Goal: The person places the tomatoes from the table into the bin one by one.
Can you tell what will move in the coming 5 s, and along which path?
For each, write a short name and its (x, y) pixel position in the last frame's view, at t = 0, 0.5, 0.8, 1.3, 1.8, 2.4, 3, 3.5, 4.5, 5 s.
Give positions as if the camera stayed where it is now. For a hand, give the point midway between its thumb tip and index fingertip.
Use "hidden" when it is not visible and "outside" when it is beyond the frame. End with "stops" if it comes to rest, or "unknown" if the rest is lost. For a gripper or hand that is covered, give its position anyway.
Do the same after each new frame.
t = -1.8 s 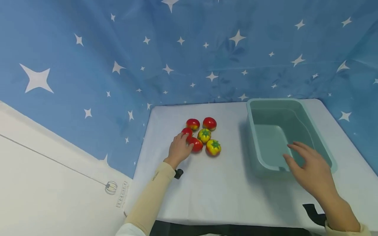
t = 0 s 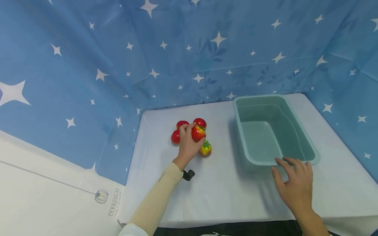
red and yellow tomato: (198, 134) (228, 129) (251, 134) (260, 137) (275, 149) stops
red and yellow tomato: (206, 149) (206, 149) (206, 149) (206, 149) (206, 149) (205, 148) (204, 147) (203, 150) (220, 130) (244, 134)
left hand: (203, 131) (233, 127) (255, 132) (266, 136) (266, 136) (219, 131) (209, 145) (208, 149) (225, 127) (249, 131)

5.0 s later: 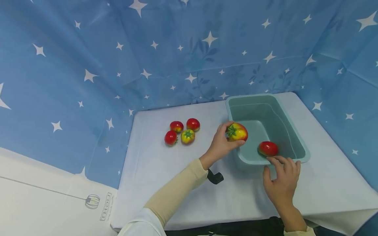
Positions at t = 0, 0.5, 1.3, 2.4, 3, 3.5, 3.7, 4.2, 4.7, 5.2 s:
red and yellow tomato: (237, 133) (250, 131) (254, 134) (262, 157) stops
red and yellow tomato: (188, 136) (188, 136) (188, 136) (189, 134) (188, 135) (190, 138) (192, 137) (206, 129) (222, 125) (242, 125)
left hand: (241, 130) (254, 129) (260, 133) (198, 129) (194, 135) (195, 137) (196, 137) (211, 129) (228, 125) (247, 124)

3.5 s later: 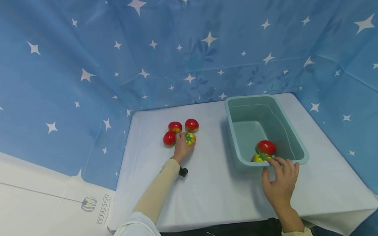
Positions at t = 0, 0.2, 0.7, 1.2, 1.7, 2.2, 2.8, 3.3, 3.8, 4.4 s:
red and yellow tomato: (190, 139) (191, 138) (206, 130) (223, 127) (245, 127) (257, 135) (256, 135) (246, 143) stops
left hand: (194, 138) (195, 137) (210, 129) (227, 126) (247, 125) (259, 134) (259, 135) (260, 134) (242, 127) (193, 125)

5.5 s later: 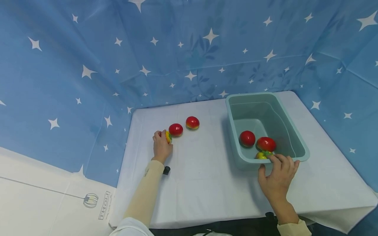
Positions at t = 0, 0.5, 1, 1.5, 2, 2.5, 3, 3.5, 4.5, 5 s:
red and yellow tomato: (167, 137) (164, 139) (166, 135) (180, 131) (205, 127) (230, 125) (253, 141) (261, 144) (257, 149) (246, 152)
left hand: (171, 137) (167, 139) (169, 134) (185, 130) (209, 126) (234, 124) (258, 140) (266, 143) (265, 144) (240, 130)

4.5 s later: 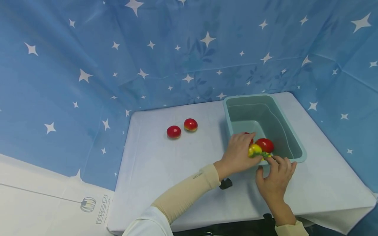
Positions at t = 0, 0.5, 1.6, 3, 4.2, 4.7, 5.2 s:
red and yellow tomato: (254, 151) (244, 154) stops
red and yellow tomato: (174, 132) (174, 132) (176, 131) (169, 142) (192, 131) (220, 131) (244, 139)
left hand: (262, 146) (237, 131) (183, 130) (171, 143) (197, 129) (225, 130) (251, 139)

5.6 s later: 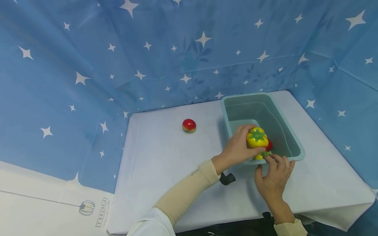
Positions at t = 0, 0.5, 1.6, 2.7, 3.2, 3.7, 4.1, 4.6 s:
red and yellow tomato: (257, 138) (260, 139) (252, 147) stops
red and yellow tomato: (189, 125) (189, 125) (189, 125) (192, 125) (189, 128) (185, 133) (181, 136) (187, 129)
left hand: (264, 138) (266, 138) (253, 129) (198, 123) (193, 127) (189, 132) (184, 134) (191, 129)

